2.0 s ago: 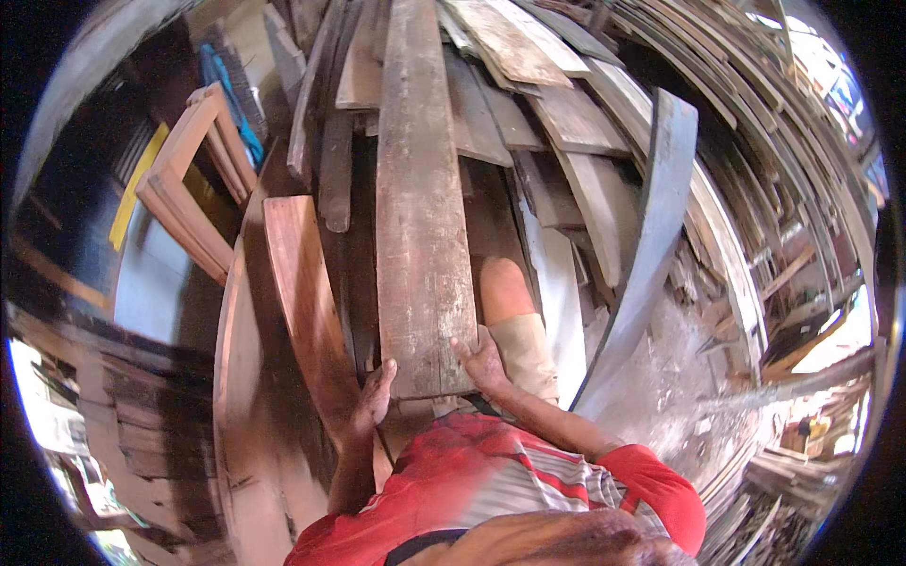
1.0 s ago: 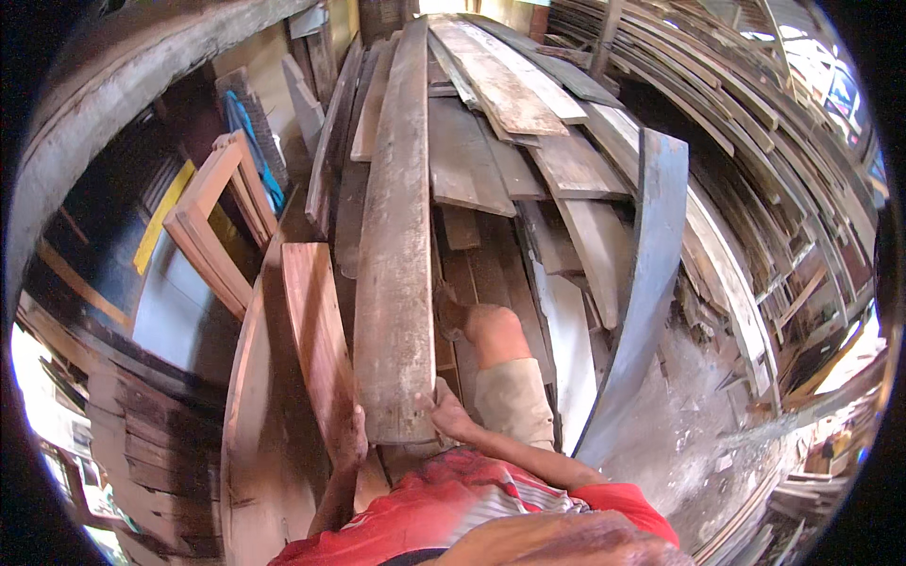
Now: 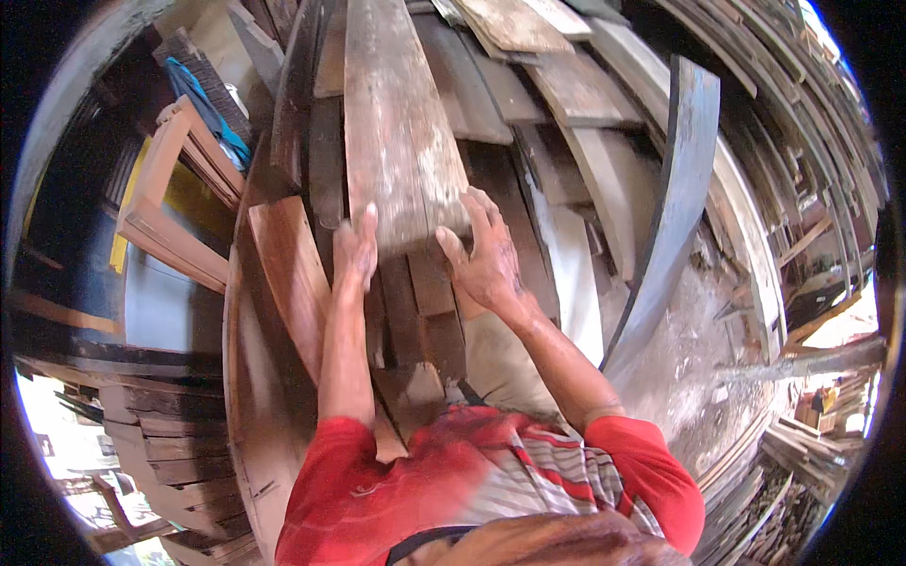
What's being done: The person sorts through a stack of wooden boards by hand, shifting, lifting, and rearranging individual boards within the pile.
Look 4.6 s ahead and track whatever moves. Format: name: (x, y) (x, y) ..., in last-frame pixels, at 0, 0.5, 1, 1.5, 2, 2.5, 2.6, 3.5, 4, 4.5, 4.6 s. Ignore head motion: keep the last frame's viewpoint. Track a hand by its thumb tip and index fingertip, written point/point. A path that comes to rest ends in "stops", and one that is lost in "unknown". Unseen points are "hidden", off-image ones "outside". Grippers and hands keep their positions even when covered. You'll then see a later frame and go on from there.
weathered gray-brown plank: (394, 113) (413, 129) (402, 64) (407, 42) (414, 41) (406, 34) (397, 38) (397, 38) (397, 36) (383, 77) (384, 86)
narrow plank with peeling white paint: (559, 14) (559, 14) (559, 14) (559, 14) outside outside outside outside outside outside (387, 89)
left hand: (367, 204)/(353, 218) (403, 159)/(375, 147) (409, 161)/(375, 152) (410, 169)/(376, 164) (401, 175)/(366, 174) (404, 173)/(369, 170) (403, 172)/(368, 170) (405, 175)/(370, 170) (411, 171)/(380, 166) (402, 168)/(373, 162) (401, 163)/(374, 161)
right hand: (441, 236)/(464, 199) (602, 333)/(618, 325) (587, 298)/(599, 276) (597, 47)/(604, 58) (575, 21)/(574, 31) outside outside outside outside (494, 38)/(507, 50) (506, 113)/(527, 119)

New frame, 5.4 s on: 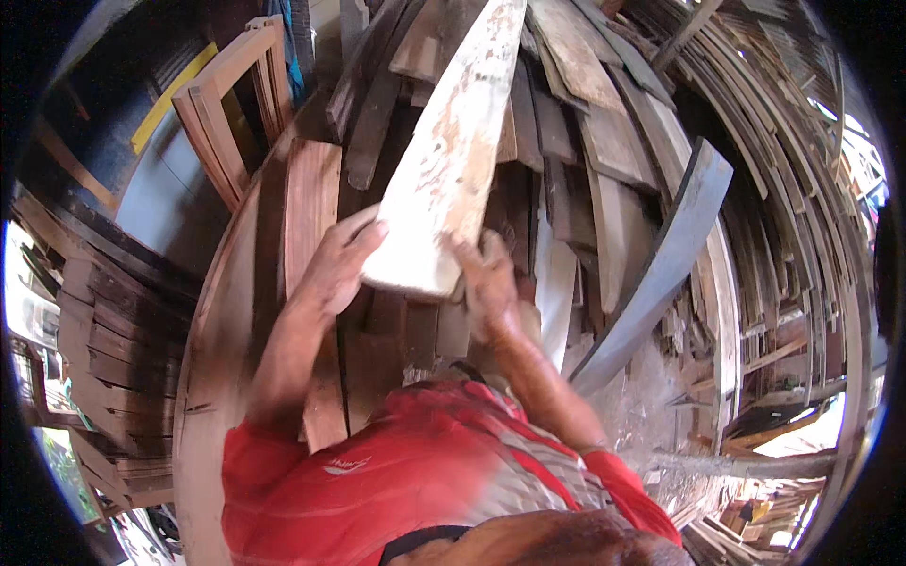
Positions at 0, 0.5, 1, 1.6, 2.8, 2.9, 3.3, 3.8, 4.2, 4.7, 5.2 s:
weathered gray-brown plank: (453, 31) (453, 31) (453, 31) (453, 31) (453, 31) (453, 31) (453, 31) (453, 31) (453, 31) (453, 31) (416, 71)
narrow plank with peeling white paint: (456, 141) (484, 129) (509, 131) (429, 154) (367, 151) (385, 151) (377, 155) (311, 136) (317, 143) (347, 135) (349, 129)
left hand: (394, 222)/(408, 209) (443, 271)/(431, 272) (490, 268)/(519, 269) (320, 291)/(338, 290) (357, 289)/(353, 276) (373, 296)/(372, 281) (369, 283)/(378, 257) (272, 227)/(276, 217) (281, 245)/(280, 245) (333, 275)/(338, 285) (341, 248)/(340, 261)
right hand: (460, 233)/(463, 230) (473, 271)/(483, 258) (525, 267)/(561, 239) (513, 265)/(525, 249) (388, 285)/(395, 274) (398, 278)/(405, 273) (406, 246)/(406, 237) (324, 202)/(315, 206) (340, 231)/(342, 249) (573, 160)/(574, 156) (525, 127)/(540, 127)

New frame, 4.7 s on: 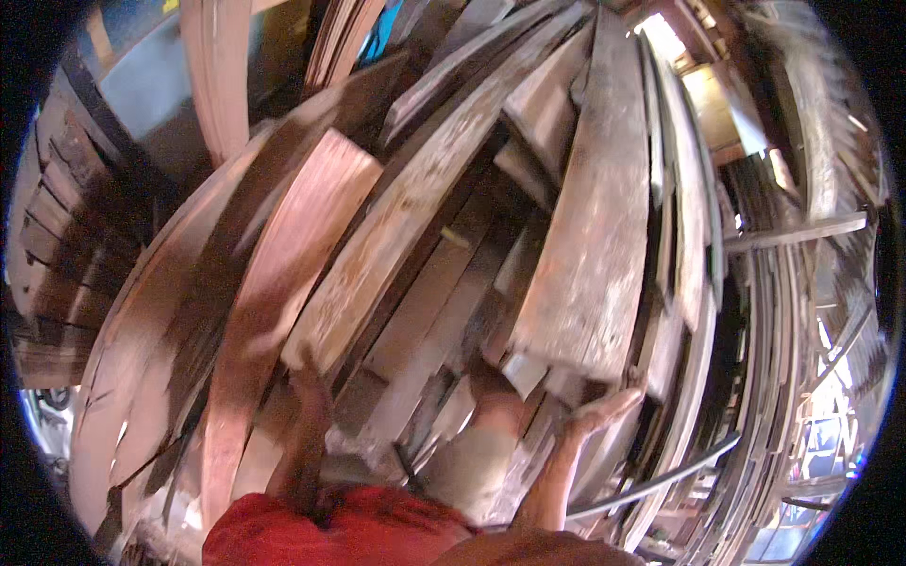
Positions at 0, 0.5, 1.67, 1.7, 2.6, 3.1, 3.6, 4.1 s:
weathered gray-brown plank: (597, 212) (596, 201) (602, 208) (602, 207) (602, 224) (611, 203) (581, 246) (563, 352)
narrow plank with peeling white paint: (418, 191) (424, 173) (471, 114) (474, 116) (494, 91) stops
left hand: (305, 341)/(305, 338) (329, 306)/(320, 307) (439, 214)/(402, 186) (440, 214)/(404, 186) (439, 184)/(407, 176) (527, 281)/(535, 289) (477, 349)/(470, 328) (423, 480)/(440, 456)
right hand: (641, 393)/(640, 371) (633, 340)/(639, 333) (621, 355)/(639, 347) (618, 356)/(640, 348) (628, 349)/(636, 342) (606, 328)/(618, 313) (564, 388)/(573, 360) (553, 507)/(573, 460)

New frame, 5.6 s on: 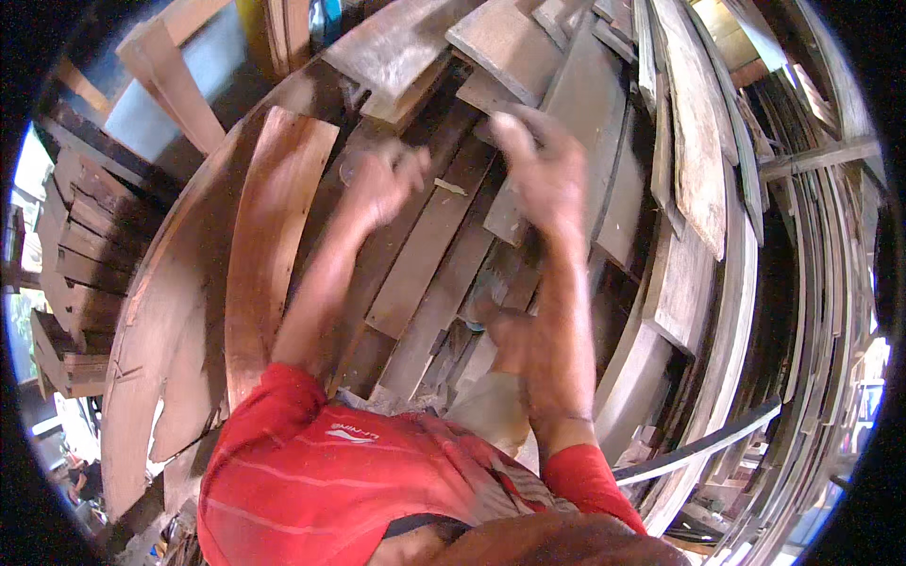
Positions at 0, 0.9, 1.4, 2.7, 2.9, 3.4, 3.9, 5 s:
left hand: (425, 156)/(411, 168) (401, 132)/(397, 136) (394, 128)/(403, 138) (403, 116)/(391, 119) (406, 130)/(394, 133) (274, 191)/(251, 181) (265, 193)/(251, 178) (261, 198)/(245, 195)
right hand: (502, 121)/(520, 115) (651, 163)/(677, 141) (640, 151)/(667, 139) (656, 147)/(673, 147) (664, 155)/(676, 150) (679, 151)/(693, 142) (668, 145)/(685, 140) (378, 68)/(394, 35)

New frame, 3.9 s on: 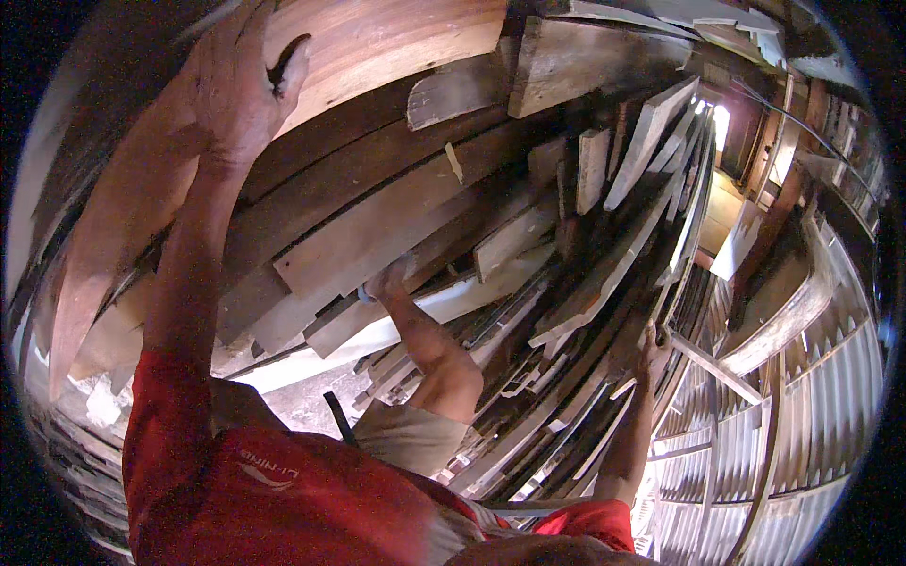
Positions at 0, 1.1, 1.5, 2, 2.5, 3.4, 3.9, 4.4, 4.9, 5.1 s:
weathered gray-brown plank: (587, 59) (587, 59) (587, 59) (587, 59) (592, 66) (621, 86) (611, 57) (635, 68) (607, 79) (588, 79)
left hand: (311, 29)/outside (278, 18)/outside (255, 29)/outside (542, 110)/(521, 73) (527, 49)/(495, 44) (604, 48)/(591, 44) (586, 35)/(567, 24) (615, 36)/(590, 46) (581, 91)/(555, 86) (558, 91)/(534, 88)
right hand: (652, 322)/(658, 321) (597, 51)/(641, 49) (636, 126)/(656, 112) (618, 104)/(651, 110) (628, 110)/(656, 114) (640, 130)/(664, 122) (653, 116)/(659, 111) (647, 117)/(665, 119) stops

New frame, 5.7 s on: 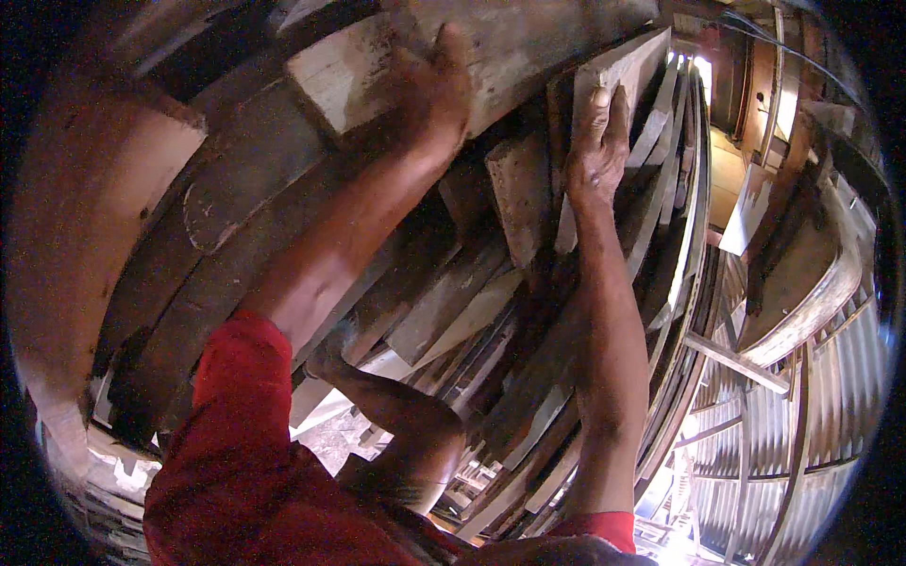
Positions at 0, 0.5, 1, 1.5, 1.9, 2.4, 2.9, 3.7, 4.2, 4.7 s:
weathered gray-brown plank: (545, 42) (546, 10) (531, 15) (554, 9) (564, 6) stops
wide pale stained board: hidden hidden hidden hidden (696, 295) (696, 295) (647, 309) (613, 389) (540, 552) (495, 560)
left hand: (481, 25)/(412, 26) (457, 120)/(426, 40) (482, 93)/(449, 34) (467, 66)/(465, 24) (383, 158)/(374, 113) (174, 478)/(164, 455) (166, 455)/(161, 436) outside/(293, 503) outside outside

